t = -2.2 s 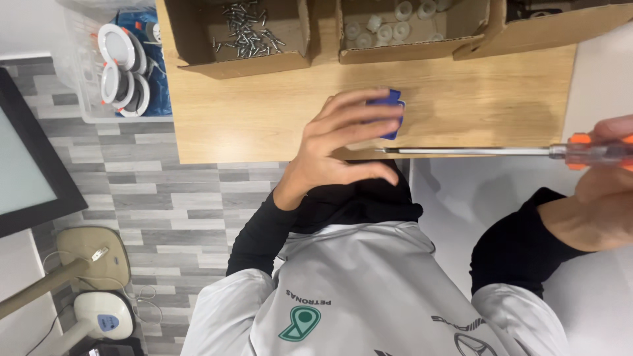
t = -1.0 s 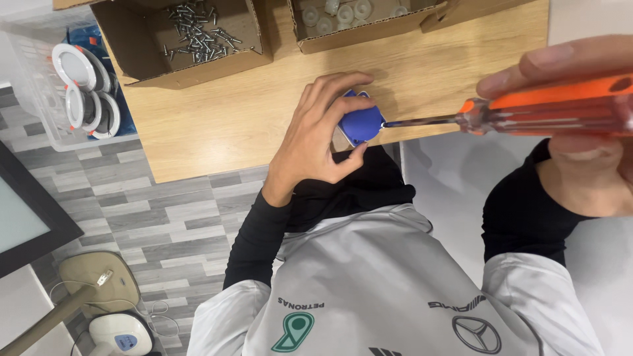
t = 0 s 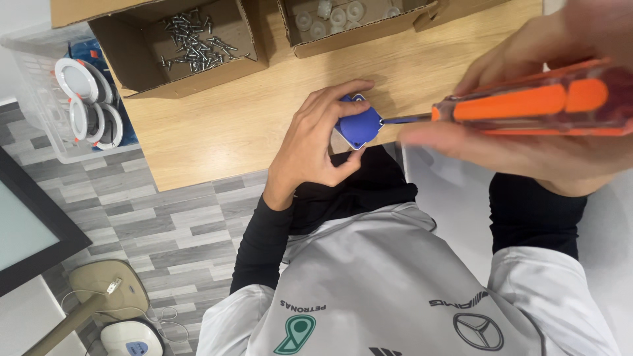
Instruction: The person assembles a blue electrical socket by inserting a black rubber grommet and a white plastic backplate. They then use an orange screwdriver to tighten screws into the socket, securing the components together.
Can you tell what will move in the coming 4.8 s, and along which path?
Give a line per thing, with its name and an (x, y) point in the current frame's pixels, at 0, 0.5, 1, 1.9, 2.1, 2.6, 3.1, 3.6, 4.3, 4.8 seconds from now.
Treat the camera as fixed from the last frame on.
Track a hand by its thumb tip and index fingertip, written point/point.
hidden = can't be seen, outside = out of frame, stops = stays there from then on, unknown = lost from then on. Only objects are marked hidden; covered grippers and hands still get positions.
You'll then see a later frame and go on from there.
orange screwdriver: (475, 111) (470, 131) (461, 129) (456, 120) (451, 124) (466, 151) (450, 129) (457, 144) (457, 121) (450, 138)
right hand: (433, 127)/(476, 106) (478, 124)/(445, 110) (417, 184)/(546, 131) (397, 152)/(472, 78) (372, 143)/(478, 54) (462, 162)/(482, 130) (381, 143)/(460, 78) (466, 133)/(434, 116) (401, 155)/(483, 61) (481, 123)/(439, 99)

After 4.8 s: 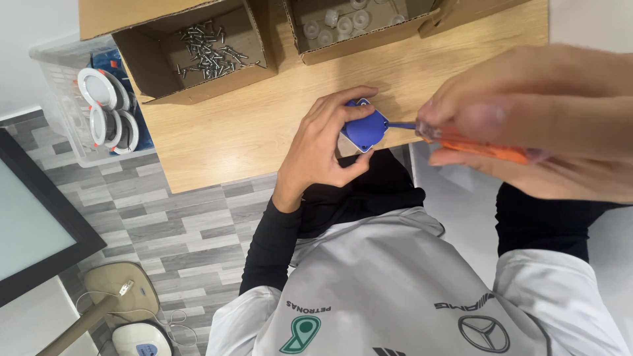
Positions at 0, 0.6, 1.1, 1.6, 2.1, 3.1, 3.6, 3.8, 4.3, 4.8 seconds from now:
blue electrical socket: (364, 127) (364, 126) (363, 123) (370, 116) (369, 114) (362, 119) (358, 124) stops
orange screwdriver: (455, 139) (465, 155) (458, 124) (533, 55) (269, 12) (411, 30) (497, 84) (500, 99) (506, 111) (490, 156)
small silver screw: (386, 125) (387, 124) (381, 122) hidden hidden hidden hidden hidden hidden (369, 106)
small silver screw: hidden hidden hidden hidden hidden (224, 53) (307, 98) (311, 111) (313, 127) (342, 181)
left hand: (373, 148)/(371, 112) (374, 147)/(371, 111) (373, 143)/(370, 108) (379, 144)/(368, 98) (382, 141)/(364, 95) (366, 146)/(347, 101) (304, 123)/(283, 99) (317, 133)/(299, 103) (321, 128)/(316, 120) (346, 183)/(342, 180)
right hand: (485, 124)/(444, 102) (488, 163)/(446, 147) (411, 153)/(433, 101) (498, 56)/(503, 30) (282, 17)/outside (470, 23)/outside (588, 89)/(562, 55) (584, 103)/(572, 72) (595, 118)/(565, 94) (553, 163)/(528, 128)

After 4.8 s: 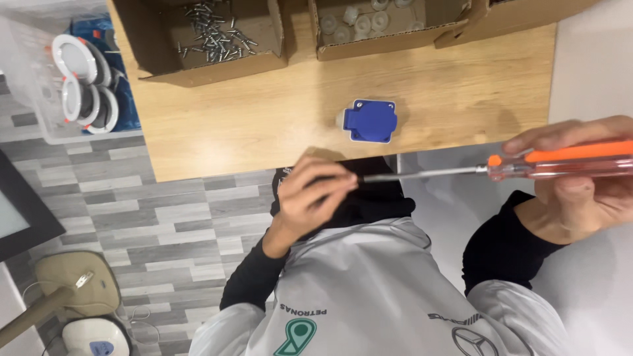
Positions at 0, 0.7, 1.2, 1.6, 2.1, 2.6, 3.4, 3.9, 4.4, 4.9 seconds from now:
blue electrical socket: (370, 121) (372, 119) (377, 127) (378, 128) (379, 128) (378, 129) (378, 132) (378, 129) stops
orange screwdriver: (509, 167) (548, 141) (532, 131) (530, 123) (523, 98) (505, 111) (507, 132) (517, 154) (537, 154) (516, 130)
small silver screw: (354, 180) (405, 141) (411, 136) (418, 132) (424, 137) (406, 138) (412, 140) (425, 143) (432, 142) (423, 135)
left hand: (358, 182)/(354, 179) (367, 146)/(386, 119) (383, 152)/(390, 119) (386, 152)/(392, 118) (389, 153)/(393, 118) (381, 157)/(390, 119) (386, 157)/(389, 122) (387, 156)/(390, 120) (388, 153)/(392, 117) (387, 150)/(398, 125)
right hand: (576, 179)/(550, 143) outside/(616, 95) (585, 149)/(527, 110) (535, 125)/(533, 89) (455, 120)/(568, 80) (518, 127)/(499, 71) (444, 184)/(575, 48) (482, 174)/(567, 113) (560, 158)/(607, 126) (454, 159)/(528, 122)

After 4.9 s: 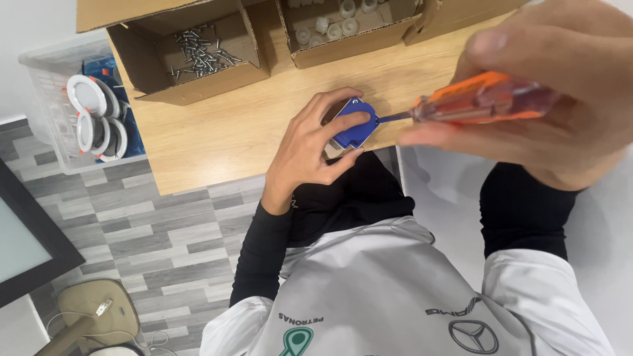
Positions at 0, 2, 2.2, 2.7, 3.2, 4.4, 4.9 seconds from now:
orange screwdriver: (455, 105) (464, 110) (460, 99) (403, 69) (306, 18) (261, 23) (429, 68)
small silver screw: (355, 101) (348, 104) (344, 103) (346, 100) (344, 98) (341, 102) (342, 107)
left hand: (362, 144)/(368, 119) (360, 149)/(362, 118) (360, 148)/(363, 116) (362, 145)/(363, 113) (368, 144)/(358, 104) (356, 144)/(346, 92) (297, 125)/(295, 100)
right hand: (406, 138)/(465, 97) (478, 93)/(457, 48) (481, 126)/(463, 82) unknown

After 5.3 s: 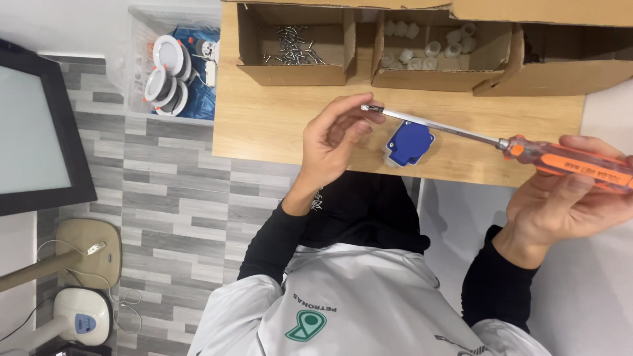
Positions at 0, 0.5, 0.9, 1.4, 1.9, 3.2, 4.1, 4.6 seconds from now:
orange screwdriver: (519, 149) (518, 154) (514, 157) (519, 160) (588, 186) (517, 147) (510, 161) (514, 158)
small silver screw: (365, 108) (355, 115) (363, 121) (369, 132) (412, 163) (430, 150) (433, 152) (439, 146)
left hand: (366, 124)/(368, 97) (359, 120)/(362, 112) (363, 126)/(361, 121) (370, 135)/(374, 130) (400, 160)/(418, 130) (411, 173)/(420, 146) stops
right hand: (587, 169)/(632, 153) (588, 175)/(600, 158) (582, 174)/(610, 154) (589, 175)/(616, 152) outside/(629, 180) (486, 160)/(521, 140) (487, 181)/(515, 162) (513, 177)/(541, 144)

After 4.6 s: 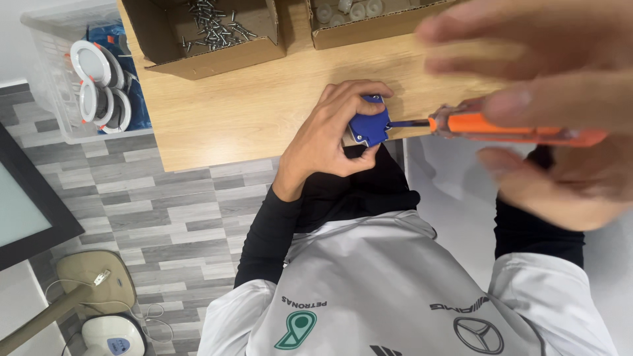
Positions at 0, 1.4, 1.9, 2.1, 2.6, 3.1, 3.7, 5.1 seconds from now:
blue electrical socket: (368, 121) (367, 120) (368, 119) (368, 120) (368, 120) (370, 118) (366, 121) (384, 123)
orange screwdriver: (475, 123) (467, 121) (475, 129) (472, 132) (460, 126) (468, 112) (459, 130) (459, 63)
left hand: (378, 145)/(379, 114) (376, 145)/(378, 111) (376, 144)/(379, 110) (377, 145)/(379, 110) (377, 146)/(379, 111) (378, 143)/(380, 109) (375, 144)/(375, 110) (397, 171)/(400, 87)
right hand: (479, 140)/(501, 105) (422, 150)/(454, 99) (489, 124)/(482, 87) (480, 140)/(488, 95) (423, 156)/(453, 85) (453, 110)/(504, 106) (466, 137)/(440, 79) (414, 81)/(399, 58)

